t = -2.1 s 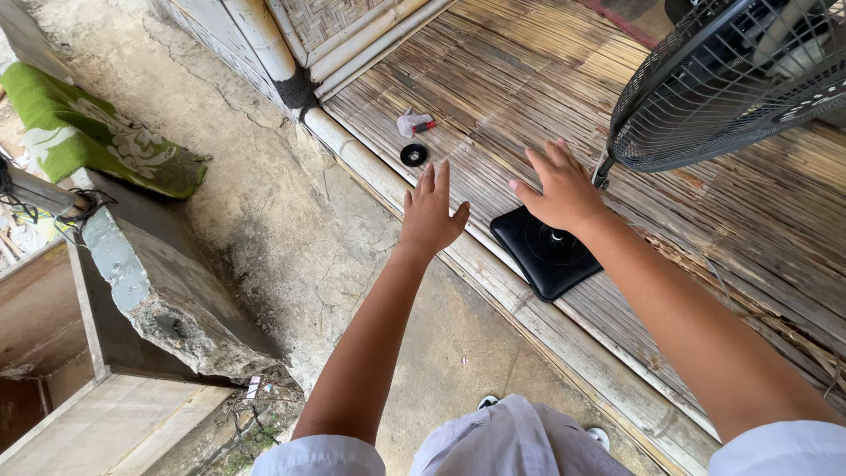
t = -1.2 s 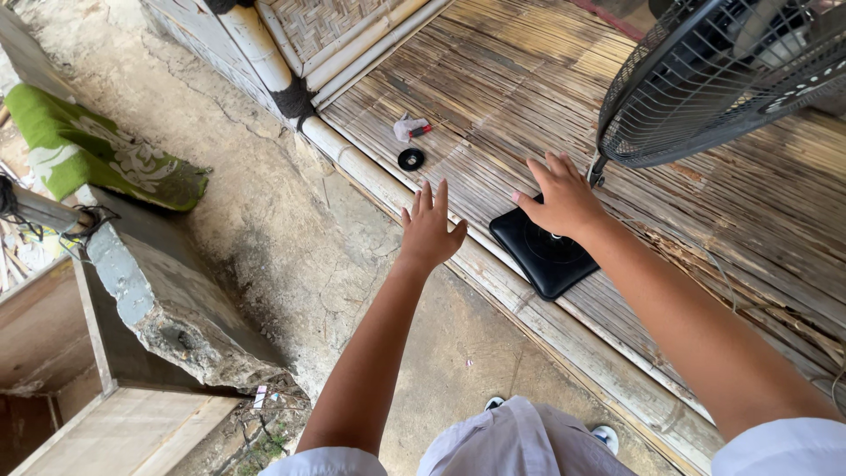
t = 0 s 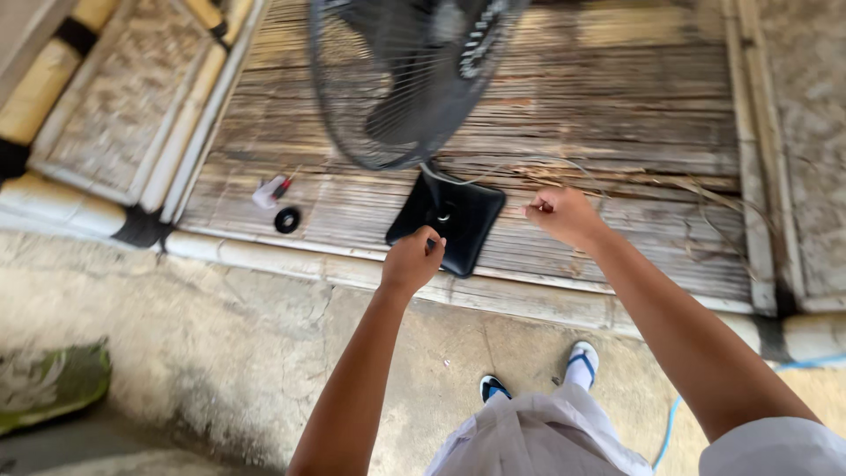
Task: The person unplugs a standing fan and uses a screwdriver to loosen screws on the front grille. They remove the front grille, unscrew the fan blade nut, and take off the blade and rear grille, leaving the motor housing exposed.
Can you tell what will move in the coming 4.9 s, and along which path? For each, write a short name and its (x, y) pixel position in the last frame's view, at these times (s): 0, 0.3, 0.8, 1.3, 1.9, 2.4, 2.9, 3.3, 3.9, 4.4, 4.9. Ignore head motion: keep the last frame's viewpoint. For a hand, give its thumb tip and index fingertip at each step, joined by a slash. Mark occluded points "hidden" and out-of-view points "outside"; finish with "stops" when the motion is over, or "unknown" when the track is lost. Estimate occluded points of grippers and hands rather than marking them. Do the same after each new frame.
black standing fan: (410, 86) (410, 86) (410, 86) (410, 86) (410, 86) (410, 86) (410, 86) (410, 86) (410, 86) (410, 86) (441, 81)
grey fan plug with cord: hidden (573, 210) (573, 210) (573, 210) (539, 194) (534, 200) (560, 170) (581, 131) (488, 139) (179, 234) (3, 188)
cream extension socket: hidden (569, 222) (569, 222) (569, 222) (533, 216) (524, 226) (517, 226) (536, 264) stops
left hand: (444, 242)/(436, 244) (488, 242)/(484, 231) (511, 254)/(510, 245) (530, 250)/(520, 229) (529, 249)/(516, 241) (528, 249)/(522, 228) (514, 247)/(512, 220) (520, 201)/(506, 187) (466, 247)/(449, 237) (274, 234)/(285, 247) (158, 203)/(172, 219)
right hand: (523, 213)/(535, 219) (603, 208)/(607, 222) (606, 258)/(612, 260) (565, 225)/(573, 209) (538, 232)/(537, 232) (532, 247)/(532, 239) (553, 222)/(551, 217) (577, 191)/(578, 188) (502, 171)/(500, 172) (318, 228)/(320, 205) (356, 172)/(389, 159)

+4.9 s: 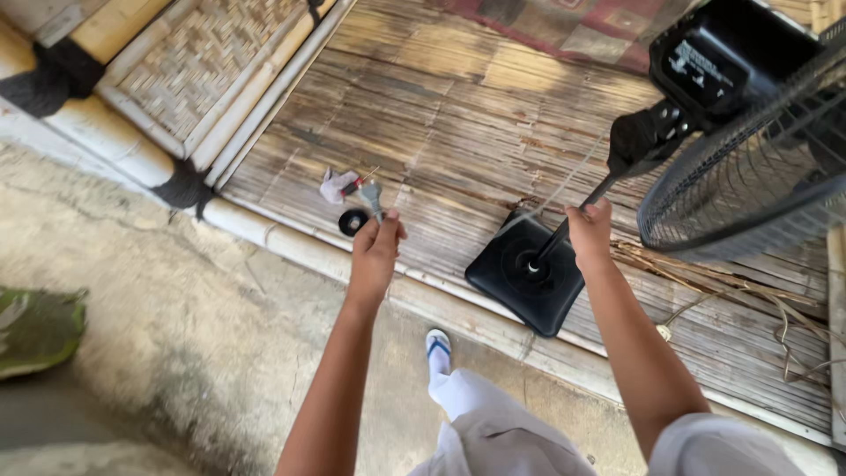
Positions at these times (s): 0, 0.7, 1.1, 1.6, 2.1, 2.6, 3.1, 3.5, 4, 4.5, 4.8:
black standing fan: (714, 132) (711, 190) (643, 177) (629, 180) (635, 167) (597, 142) (538, 115) (570, 137) (489, 189) stops
grey fan plug with cord: (370, 194) (330, 126) (329, 83) (326, 83) (366, 74) (377, 158) (343, 119) (355, 140) (333, 112) (270, 108) (270, 108)
left hand: (392, 213)/(401, 238) (339, 139)/(345, 161) (334, 101)/(339, 121) (330, 98)/(332, 121) (372, 108)/(388, 114) (432, 175)/(406, 106) (370, 84)/(370, 68) (372, 109)/(385, 116) (348, 97)/(347, 124) (305, 197)/(308, 200) (300, 181)/(302, 178)
right hand: (568, 209)/(604, 200) (563, 154)/(606, 145) (499, 110)/(555, 125) (483, 137)/(528, 147) (566, 179)/(574, 182) (678, 122)/(663, 111) (608, 176)/(624, 146) (632, 183)/(630, 171) (502, 193)/(499, 200) (390, 190)/(393, 199) (383, 198)/(384, 195)

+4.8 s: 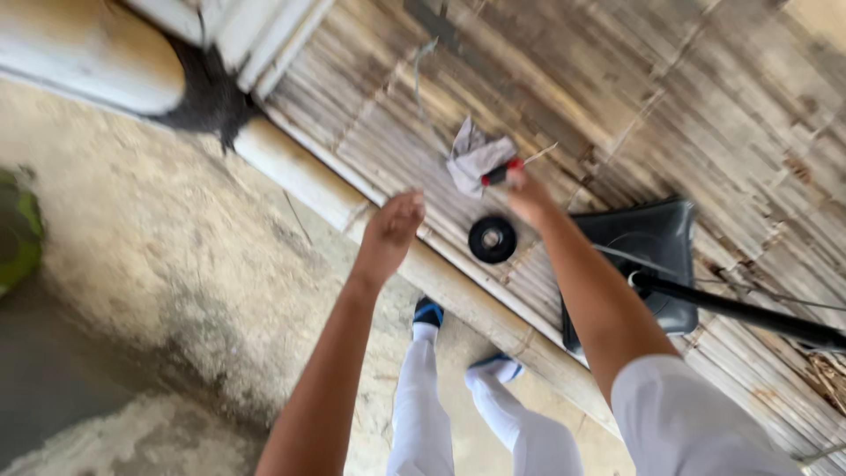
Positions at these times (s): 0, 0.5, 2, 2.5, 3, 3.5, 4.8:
black standing fan: (707, 297) (707, 297) outside outside outside outside outside
red and black screwdriver: (504, 171) (546, 171) hidden hidden hidden outside outside
left hand: (423, 209)/(421, 193) (397, 248)/(399, 241) outside outside outside outside unknown
right hand: (509, 190)/(509, 178) (526, 179)/(539, 171) unknown

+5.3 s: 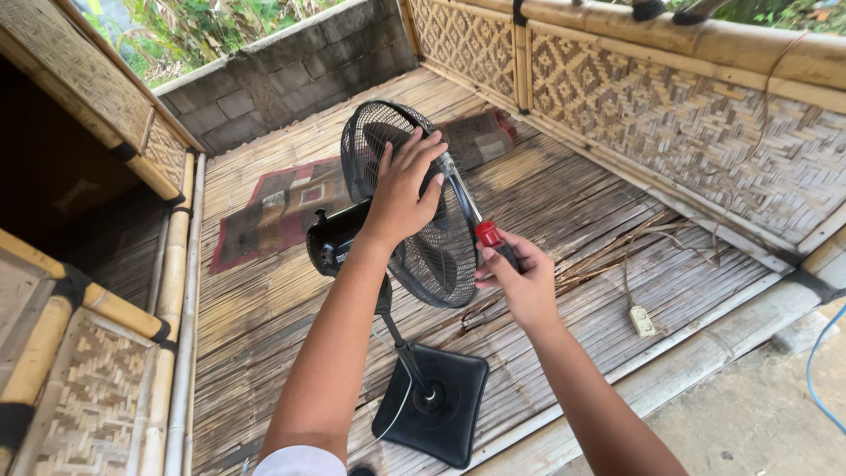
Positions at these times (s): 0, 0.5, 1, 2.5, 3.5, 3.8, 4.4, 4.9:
red and black screwdriver: (490, 238) (488, 239) (491, 243) (485, 237) (485, 254) (486, 249) (479, 253) (478, 245)
left hand: (440, 179)/(444, 147) (437, 177)/(444, 146) (435, 183)/(442, 152) (435, 184)/(439, 154) (451, 187)/(447, 158) (455, 189)/(445, 160) (451, 183)/(434, 159) (432, 175)/(428, 161)
right hand: (489, 252)/(486, 233) (482, 256)/(489, 231) (512, 240)/(480, 247) (484, 239)/(480, 245) (474, 234)/(469, 237) (462, 249)/(491, 231) (500, 242)/(470, 259) (495, 247)/(469, 257)

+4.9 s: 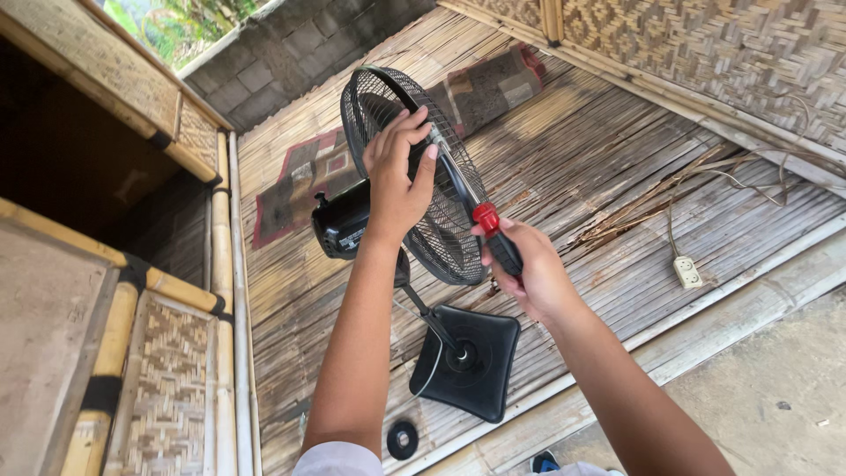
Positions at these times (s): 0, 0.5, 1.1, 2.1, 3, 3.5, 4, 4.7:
red and black screwdriver: (489, 222) (499, 223) (516, 220) (509, 222) (505, 232) (503, 234) (515, 229) (512, 232)
left hand: (435, 148)/(429, 132) (445, 150)/(437, 129) (457, 150)/(447, 124) (455, 150)/(447, 127) stops
right hand: (507, 224)/(480, 235) (516, 223)/(494, 235) (525, 225)/(512, 229) (513, 220)/(506, 225) (489, 199)/(479, 206) (485, 201)/(486, 215) (490, 184)/(482, 201) (484, 179)/(477, 195)

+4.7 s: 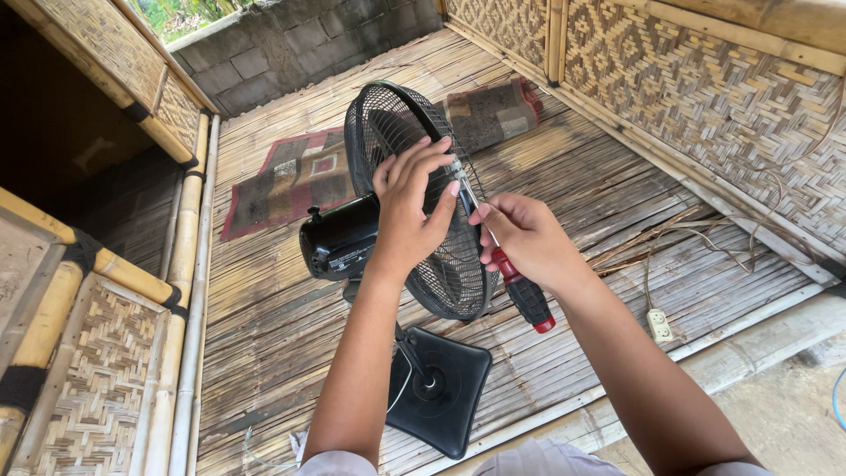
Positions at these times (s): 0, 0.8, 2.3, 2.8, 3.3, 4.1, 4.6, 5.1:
black standing fan: (399, 238) (398, 238) (396, 238) (396, 237) (397, 239) (424, 210) stops
red and black screwdriver: (506, 266) (506, 269) (504, 268) (509, 268) (512, 270) (561, 309) (570, 321) (571, 333)
left hand: (458, 184)/(452, 160) (457, 189)/(451, 161) (456, 189)/(449, 163) (454, 190)/(449, 162) (454, 191)/(449, 164) (605, 288)/(594, 273) (559, 309)/(542, 301) (529, 327)/(522, 332)
right hand: (483, 210)/(473, 224) (480, 204)/(471, 223) (464, 213)/(475, 215) (461, 217)/(480, 215) (461, 229)/(484, 220) (560, 285)/(565, 287) (576, 313)/(575, 314) (584, 327)/(580, 329)

